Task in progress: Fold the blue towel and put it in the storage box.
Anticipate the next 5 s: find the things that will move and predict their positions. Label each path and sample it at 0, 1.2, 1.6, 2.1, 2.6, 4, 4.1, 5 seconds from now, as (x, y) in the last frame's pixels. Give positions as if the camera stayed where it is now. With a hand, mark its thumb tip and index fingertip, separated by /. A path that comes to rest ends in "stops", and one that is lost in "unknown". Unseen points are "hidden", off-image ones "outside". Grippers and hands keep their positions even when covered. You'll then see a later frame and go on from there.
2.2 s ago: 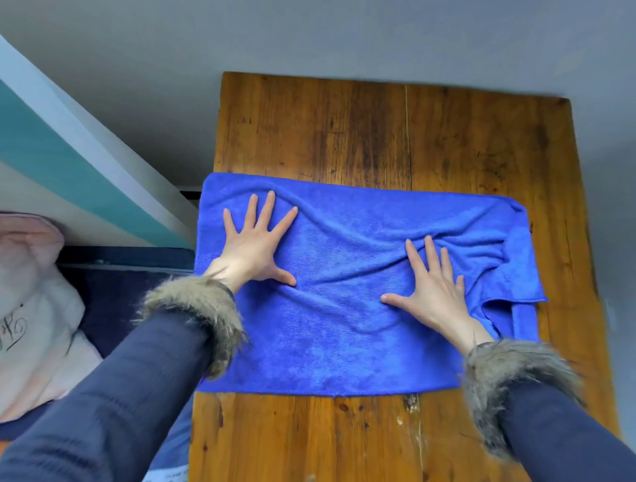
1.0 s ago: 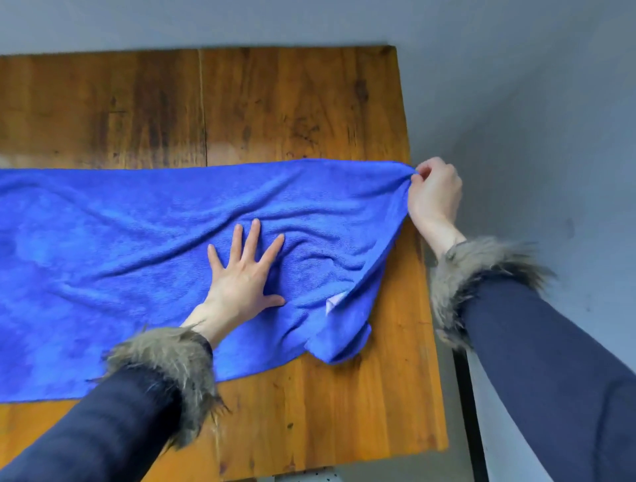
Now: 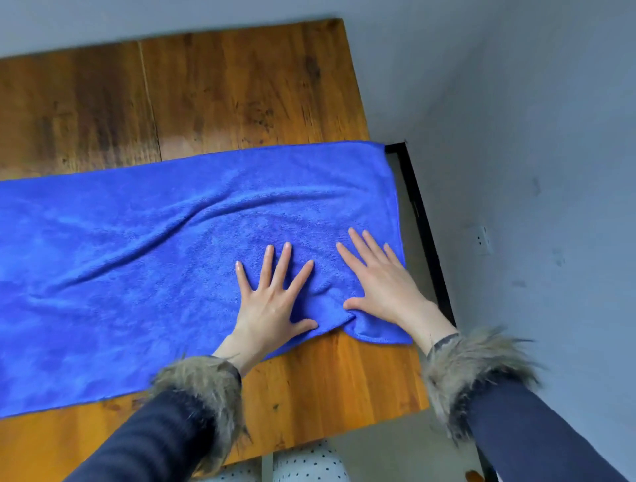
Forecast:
blue towel: (189, 268) (174, 276) (177, 271) (146, 273) outside (69, 289) (85, 290) (185, 311)
left hand: (312, 333)/(304, 266) (347, 325)/(333, 308) (349, 310)/(344, 314) (307, 309)/(297, 318) (17, 403)/(8, 405) (67, 341)/(30, 306) (86, 332)/(50, 293) (75, 271)/(81, 247)
right hand: (343, 301)/(338, 237) (359, 263)/(350, 269) (396, 195)/(389, 217) (355, 153)/(351, 161) (68, 158)/(60, 162) (107, 277)/(112, 214) (132, 285)/(145, 222) (244, 220)/(256, 205)

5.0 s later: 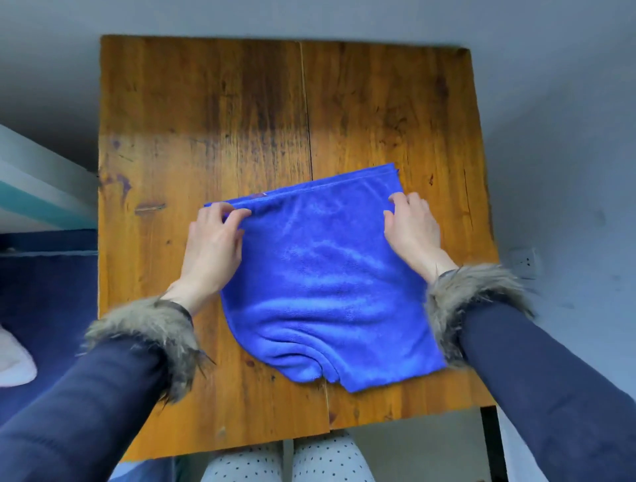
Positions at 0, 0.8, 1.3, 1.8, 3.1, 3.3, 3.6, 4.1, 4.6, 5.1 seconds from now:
blue towel: (326, 283) (330, 277) (329, 275) (332, 277) outside hidden outside outside (291, 17) (306, 298)
left hand: (235, 235)/(242, 215) (235, 210)/(233, 216) (223, 203)/(215, 203) (225, 210)/(220, 207) unknown
right hand: (389, 210)/(394, 198) (392, 169)/(392, 172) (379, 160)/(384, 159) (372, 174)/(374, 172) outside unknown

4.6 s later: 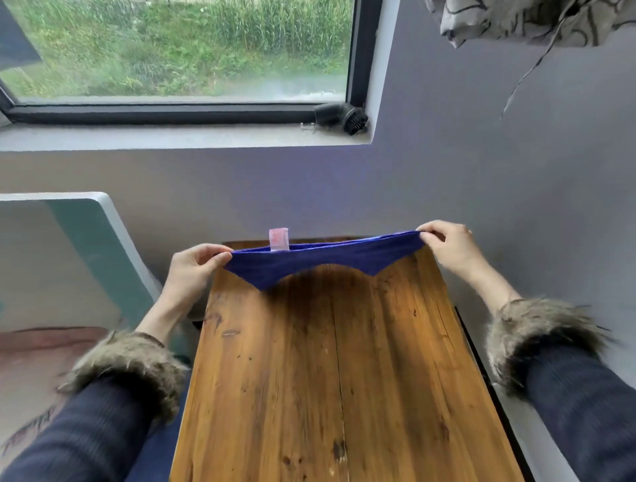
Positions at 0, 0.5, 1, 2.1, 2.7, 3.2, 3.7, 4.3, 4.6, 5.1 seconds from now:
blue towel: (323, 255) (331, 385) (328, 374) (327, 362) (327, 361) (326, 365) (329, 364) (329, 364) (347, 361) (362, 358)
left hand: (230, 254)/(234, 252) (249, 380)/(252, 383) (259, 340)/(261, 342) (261, 325)/(262, 325) (302, 351)/(298, 331) (262, 362)/(256, 345) (262, 361)/(252, 362) (267, 357)/(261, 357) (313, 344)/(303, 334) (380, 353)/(374, 342)
right hand: (423, 232)/(415, 233) (420, 367)/(416, 372) (395, 335)/(394, 336) (393, 323)/(395, 326) (359, 338)/(366, 320) (370, 356)/(379, 337) (318, 378)/(330, 351) (316, 377)/(327, 351) (358, 361)/(356, 344) (408, 374)/(398, 370)

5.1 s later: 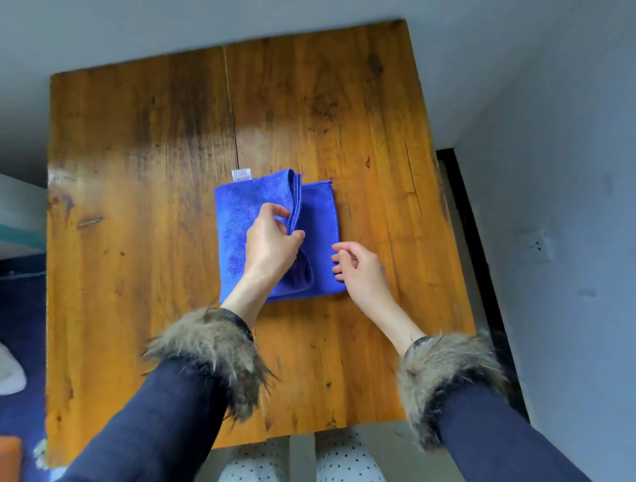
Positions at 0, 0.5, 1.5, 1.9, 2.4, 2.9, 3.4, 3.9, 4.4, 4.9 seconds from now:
blue towel: (273, 237) (282, 239) (288, 237) (292, 240) (288, 240) (283, 259) (165, 378) outside outside outside
left hand: (298, 227)/(288, 213) (323, 234)/(323, 221) (285, 245)/(288, 216) (286, 234)/(282, 203) (235, 230)/(228, 224) (246, 264)/(237, 250) (117, 403)/(107, 382) outside outside outside
right hand: (345, 251)/(331, 246) (346, 244)/(331, 244) (325, 244)/(321, 221) (312, 233)/(319, 200) (335, 228)/(347, 232) (316, 245)/(324, 246) (192, 348)/(195, 341) outside outside outside

